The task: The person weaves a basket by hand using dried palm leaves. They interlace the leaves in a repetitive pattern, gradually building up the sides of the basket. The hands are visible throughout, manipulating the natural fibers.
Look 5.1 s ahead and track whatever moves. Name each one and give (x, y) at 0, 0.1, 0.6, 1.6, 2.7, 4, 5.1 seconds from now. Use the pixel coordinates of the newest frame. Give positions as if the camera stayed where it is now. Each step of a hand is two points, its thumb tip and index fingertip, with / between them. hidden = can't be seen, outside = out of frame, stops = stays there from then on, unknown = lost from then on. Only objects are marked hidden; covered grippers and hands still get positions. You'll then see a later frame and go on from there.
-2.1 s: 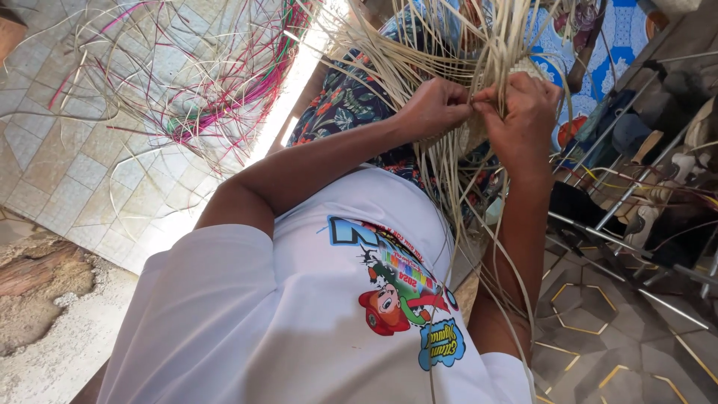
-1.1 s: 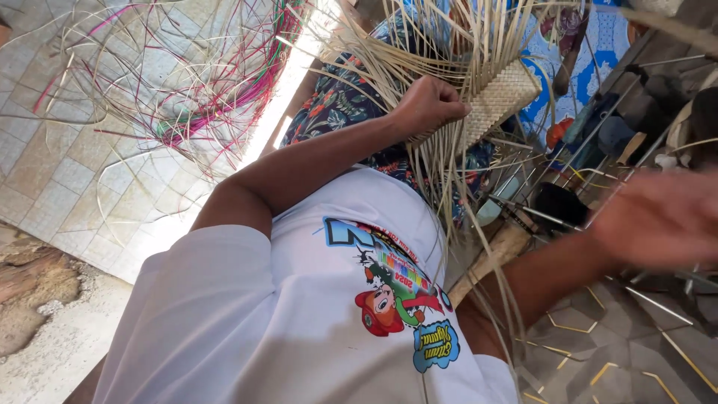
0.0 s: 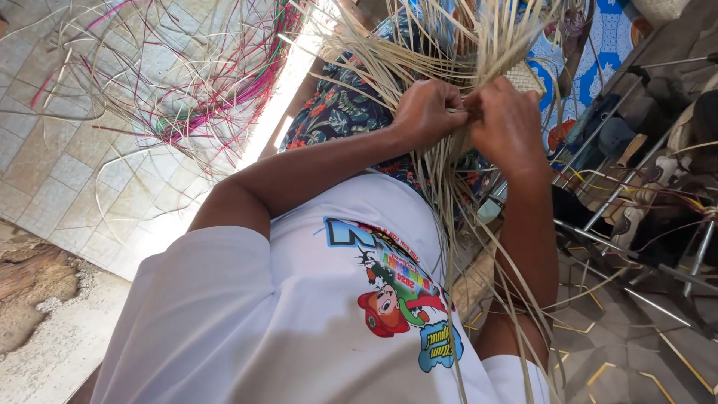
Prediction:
partly woven palm leaf basket: (482, 99) (478, 97) (480, 99) (500, 116) (477, 104) (479, 97) (467, 93)
left hand: (469, 118)/(459, 121) (469, 116)/(459, 121) (456, 117)/(458, 126) (469, 119)/(463, 125) (428, 126)/(417, 149) (452, 105)/(437, 112) (452, 101)/(451, 116)
right hand: (469, 118)/(473, 115) (473, 117)/(476, 115) (473, 114)/(467, 111) (340, 91)/(335, 103) (522, 125)/(507, 133) (467, 120)/(476, 102) (459, 99)/(471, 82)

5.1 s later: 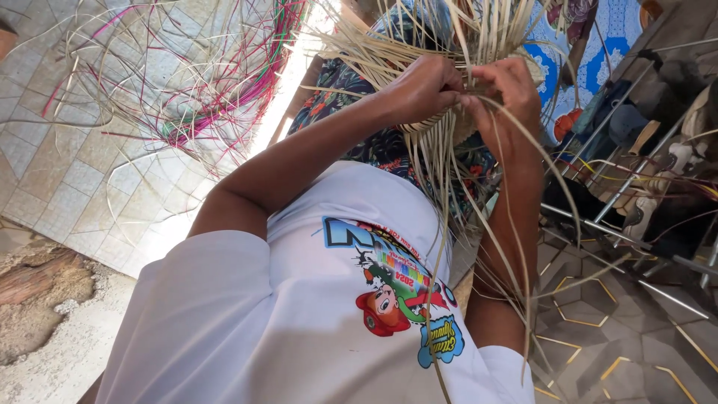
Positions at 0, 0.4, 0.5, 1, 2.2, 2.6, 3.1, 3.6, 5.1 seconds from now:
partly woven palm leaf basket: (469, 85) (469, 88) (468, 88) (478, 97) (474, 91) (479, 90) (481, 91) stops
left hand: (454, 94)/(454, 109) (452, 97)/(446, 111) (455, 97)/(453, 110) (448, 101)/(431, 110) (452, 100)/(452, 112) (456, 102)/(441, 114) (466, 102)/(450, 115) (457, 96)/(462, 104) (473, 93)/(454, 105)
right hand: (460, 92)/(472, 74) (465, 83)/(475, 82) (469, 81)/(478, 86) (497, 121)/(499, 140) (466, 92)/(469, 86) (460, 119)/(466, 128) (470, 119)/(469, 135) (520, 43)/(517, 61) outside

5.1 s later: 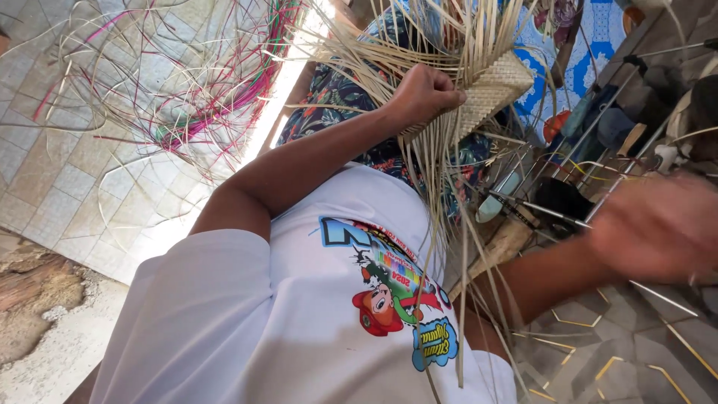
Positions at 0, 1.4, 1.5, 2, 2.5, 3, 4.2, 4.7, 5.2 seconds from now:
partly woven palm leaf basket: (473, 99) (473, 100) (473, 100) (476, 95) (495, 73) (487, 88) (479, 92) (475, 99) (487, 103)
left hand: (466, 97)/(447, 108) (459, 110)/(455, 116) (461, 109)/(455, 116) (474, 100)/(467, 111) (444, 96)/(441, 103) (474, 89)/(469, 95) (460, 102)/(462, 100) (458, 102)/(458, 106) (464, 99)/(460, 109)
right hand: (708, 255)/(712, 231) (478, 112)/(468, 97) (475, 113)/(474, 112) (479, 104)/(495, 126) (428, 74)/(444, 84) (465, 89)/(470, 115) (374, 139)/(363, 139) (352, 143)/(330, 142) (293, 172)/(264, 168)

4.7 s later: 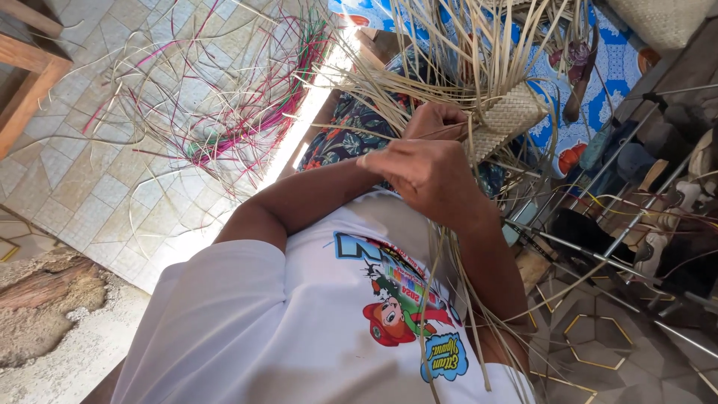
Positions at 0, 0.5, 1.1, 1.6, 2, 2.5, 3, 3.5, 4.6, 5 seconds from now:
left hand: (473, 127)/(474, 131) (479, 124)/(475, 133) (480, 124)/(479, 126) (416, 108)/(407, 115) (466, 127)/(463, 121) (461, 130)/(451, 137) (467, 138)/(466, 145) (464, 138)/(462, 148) (458, 134)/(444, 143) (459, 131)/(450, 142)
right hand: (371, 158)/(351, 157) (316, 181)/(290, 176) (506, 139)/(510, 147) (522, 124)/(524, 124) (500, 138)/(529, 125) (489, 150)/(521, 121) (478, 131)/(480, 115) (473, 135)/(481, 117) (461, 162)/(460, 169) (478, 119)/(471, 123)

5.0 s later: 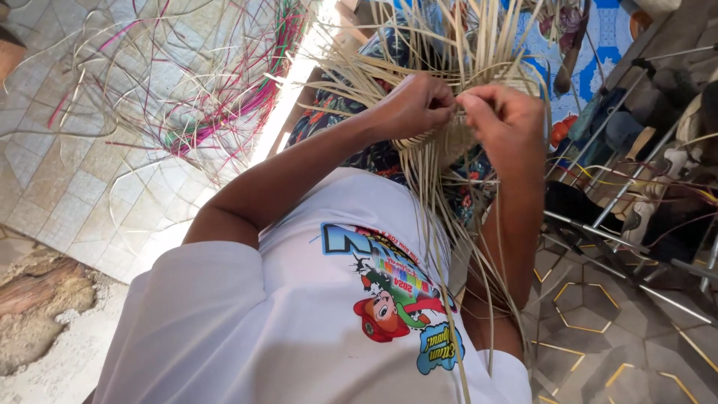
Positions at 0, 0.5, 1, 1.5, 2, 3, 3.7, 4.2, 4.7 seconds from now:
partly woven palm leaf basket: (464, 110) (465, 108) (473, 106) (478, 108) (478, 119) (471, 107) stops
left hand: (447, 112)/(438, 125) (449, 107)/(444, 122) (461, 107)/(450, 120) (458, 117)/(455, 125) (454, 114)/(451, 127) (458, 105)/(462, 102) (465, 99)/(456, 112) (462, 106)/(449, 120) (466, 97)/(442, 111)
right hand: (466, 100)/(459, 104) (470, 92)/(472, 91) (433, 144)/(442, 145) (460, 133)/(460, 139) (513, 80)/(504, 85) (462, 106)/(471, 94) (470, 81)/(472, 87) (464, 121)/(464, 122) outside

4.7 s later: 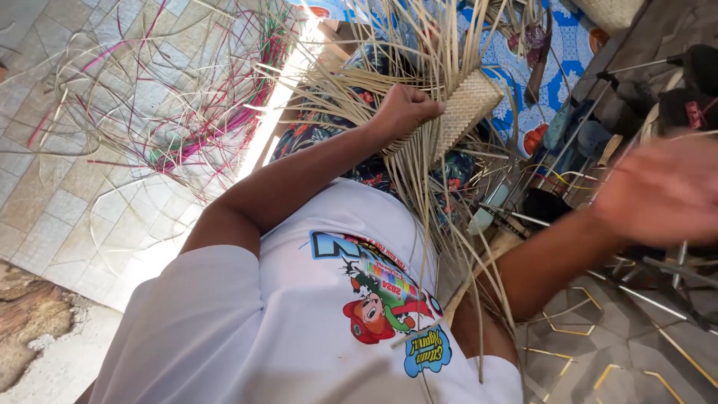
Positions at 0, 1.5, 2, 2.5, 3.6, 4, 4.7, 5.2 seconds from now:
left hand: (443, 107)/(422, 120) (437, 112)/(434, 111) (447, 107)/(444, 119) (447, 105)/(437, 121) (434, 95)/(413, 115) (433, 108)/(419, 124) (434, 109)/(419, 123) (429, 121)/(425, 123)
right hand: outside/(700, 200) (447, 122)/(448, 113) (447, 99)/(450, 106) (309, 139)/(323, 147) (467, 111)/(480, 103) (466, 114)/(481, 109) (429, 101)/(439, 102) (422, 139)/(426, 144)

